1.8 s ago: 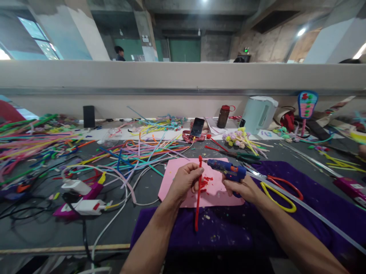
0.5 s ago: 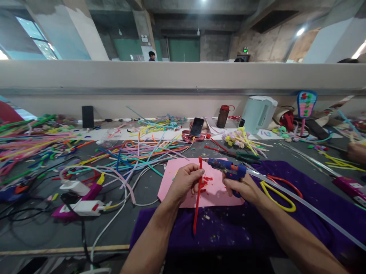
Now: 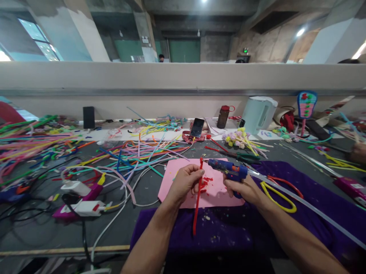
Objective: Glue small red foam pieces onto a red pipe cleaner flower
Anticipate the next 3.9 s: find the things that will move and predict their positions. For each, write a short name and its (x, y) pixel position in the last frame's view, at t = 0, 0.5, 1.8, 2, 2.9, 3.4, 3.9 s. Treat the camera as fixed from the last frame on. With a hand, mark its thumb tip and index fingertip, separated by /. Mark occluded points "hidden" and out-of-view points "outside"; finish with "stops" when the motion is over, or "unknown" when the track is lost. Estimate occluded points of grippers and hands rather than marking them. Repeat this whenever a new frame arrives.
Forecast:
red pipe cleaner flower: (198, 196) (196, 188) (196, 184) (195, 184) (204, 191) (203, 192) (198, 189)
blue hot glue gun: (229, 170) (230, 163) (219, 167) stops
left hand: (205, 171)/(202, 175) (200, 165)/(197, 171) (200, 166)/(198, 170) (200, 166)/(198, 170) (209, 172)/(208, 176) (209, 173)/(208, 177) (206, 170)/(203, 174)
right hand: (224, 183)/(225, 186) (227, 173)/(221, 173) (216, 176)/(216, 177) (211, 176)/(214, 177) (215, 173)/(213, 172) (214, 175)/(210, 175) (213, 177)/(211, 178)

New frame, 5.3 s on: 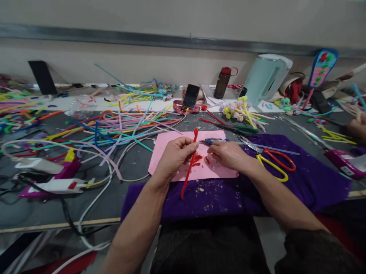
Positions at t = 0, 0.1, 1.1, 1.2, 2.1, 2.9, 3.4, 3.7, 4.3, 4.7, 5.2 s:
red pipe cleaner flower: (190, 164) (191, 163) (190, 165) (190, 166) (189, 164) (189, 164) (187, 169) (187, 171) (191, 173) (192, 173) (191, 164)
right hand: (214, 154)/(210, 153) (211, 156)/(207, 155) (206, 153)/(202, 151) (207, 151)/(203, 151) (208, 162)/(209, 162) (201, 161)/(204, 161) (204, 157)/(201, 155) (203, 156)/(197, 154) (202, 149)/(204, 144) (201, 152)/(203, 147) (201, 150)/(202, 146)

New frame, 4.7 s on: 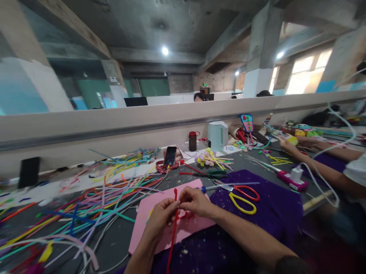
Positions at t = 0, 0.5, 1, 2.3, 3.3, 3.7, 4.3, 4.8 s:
red pipe cleaner flower: (174, 231) (173, 223) (170, 230) (166, 220) (167, 223) (171, 224) (177, 228) (177, 227)
small red foam piece: hidden hidden hidden hidden hidden (183, 209) (183, 200) (182, 202)
left hand: (180, 202)/(178, 209) (179, 201)/(177, 210) (175, 199)/(174, 209) (171, 199)/(170, 204) (172, 200)/(171, 205) (177, 201)/(176, 207) (181, 202)/(182, 207) (182, 203)/(181, 208)
right hand: (180, 207)/(181, 202) (180, 205)/(180, 201) (186, 207)/(182, 208) (181, 216)/(180, 214) (186, 210)/(183, 211) (187, 207)/(183, 207) (184, 199)/(184, 199) (183, 202)/(184, 203)

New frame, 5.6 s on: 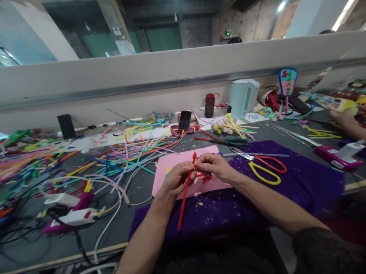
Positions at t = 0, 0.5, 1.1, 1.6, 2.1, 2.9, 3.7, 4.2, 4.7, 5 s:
red pipe cleaner flower: (185, 192) (186, 190) (188, 191) (187, 191) (182, 197) (182, 198) (183, 198) (183, 199) (176, 200) (176, 200)
left hand: (194, 167)/(195, 171) (194, 166)/(195, 169) (194, 164)/(195, 167) (195, 164)/(195, 168) (197, 169)/(196, 178) (199, 174)/(198, 180) (198, 175)/(198, 180) (197, 171)/(197, 178) (197, 174)/(196, 182) (198, 175)/(196, 183)
right hand: (199, 167)/(198, 167) (199, 166)/(198, 167) (199, 161)/(196, 164) (202, 162)/(199, 163) (208, 157)/(205, 159) (205, 162)/(203, 164) (205, 164)/(201, 165) (202, 167)/(196, 157) (203, 175)/(196, 164) (203, 176)/(197, 168)

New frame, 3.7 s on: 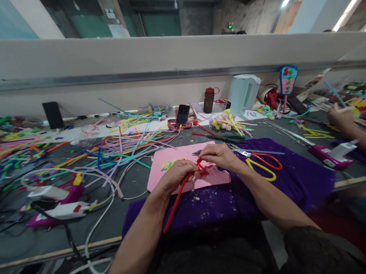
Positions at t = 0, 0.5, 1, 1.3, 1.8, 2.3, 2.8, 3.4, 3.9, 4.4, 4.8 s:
red pipe cleaner flower: (180, 193) (179, 194) (172, 194) (172, 194) (175, 194) (189, 190) (215, 181) (213, 182) (214, 183) (218, 181) (219, 180)
left hand: (195, 170)/(195, 175) (194, 166)/(194, 173) (195, 169)/(193, 177) (195, 170)/(193, 178) (195, 167)/(194, 177) (195, 159)/(198, 167) (189, 154)/(190, 151) (190, 156)/(192, 154) (194, 158)/(195, 161) (194, 160)/(195, 166) (192, 158)/(194, 168)
right hand: (203, 159)/(199, 160) (200, 163)/(194, 152) (201, 170)/(193, 159) (201, 171)/(195, 163) (201, 170)/(193, 157) (197, 159)/(196, 159) (197, 159)/(199, 163) (195, 162)/(198, 166) (196, 161)/(198, 164) stops

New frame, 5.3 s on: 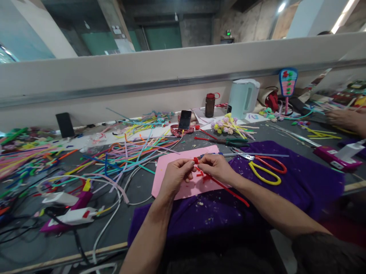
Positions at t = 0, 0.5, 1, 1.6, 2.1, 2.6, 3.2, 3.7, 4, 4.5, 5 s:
red pipe cleaner flower: (221, 184) (223, 184) (214, 183) (207, 184) (192, 186) (192, 189) (190, 191) (189, 195) stops
left hand: (195, 162)/(196, 164) (195, 162)/(196, 169) (192, 159)/(195, 164) (199, 164)/(203, 170) (198, 165)/(197, 170) (199, 165)/(197, 171) (198, 165)/(196, 171) (202, 171)/(199, 177) stops
right hand: (201, 167)/(201, 170) (201, 167)/(200, 171) (201, 161)/(202, 166) (199, 160)/(197, 162) (202, 157)/(200, 157) (203, 158)/(200, 161) (204, 155)/(199, 160) (205, 171)/(196, 158) (205, 171)/(197, 161) (205, 168)/(197, 162) (205, 168)/(197, 158)

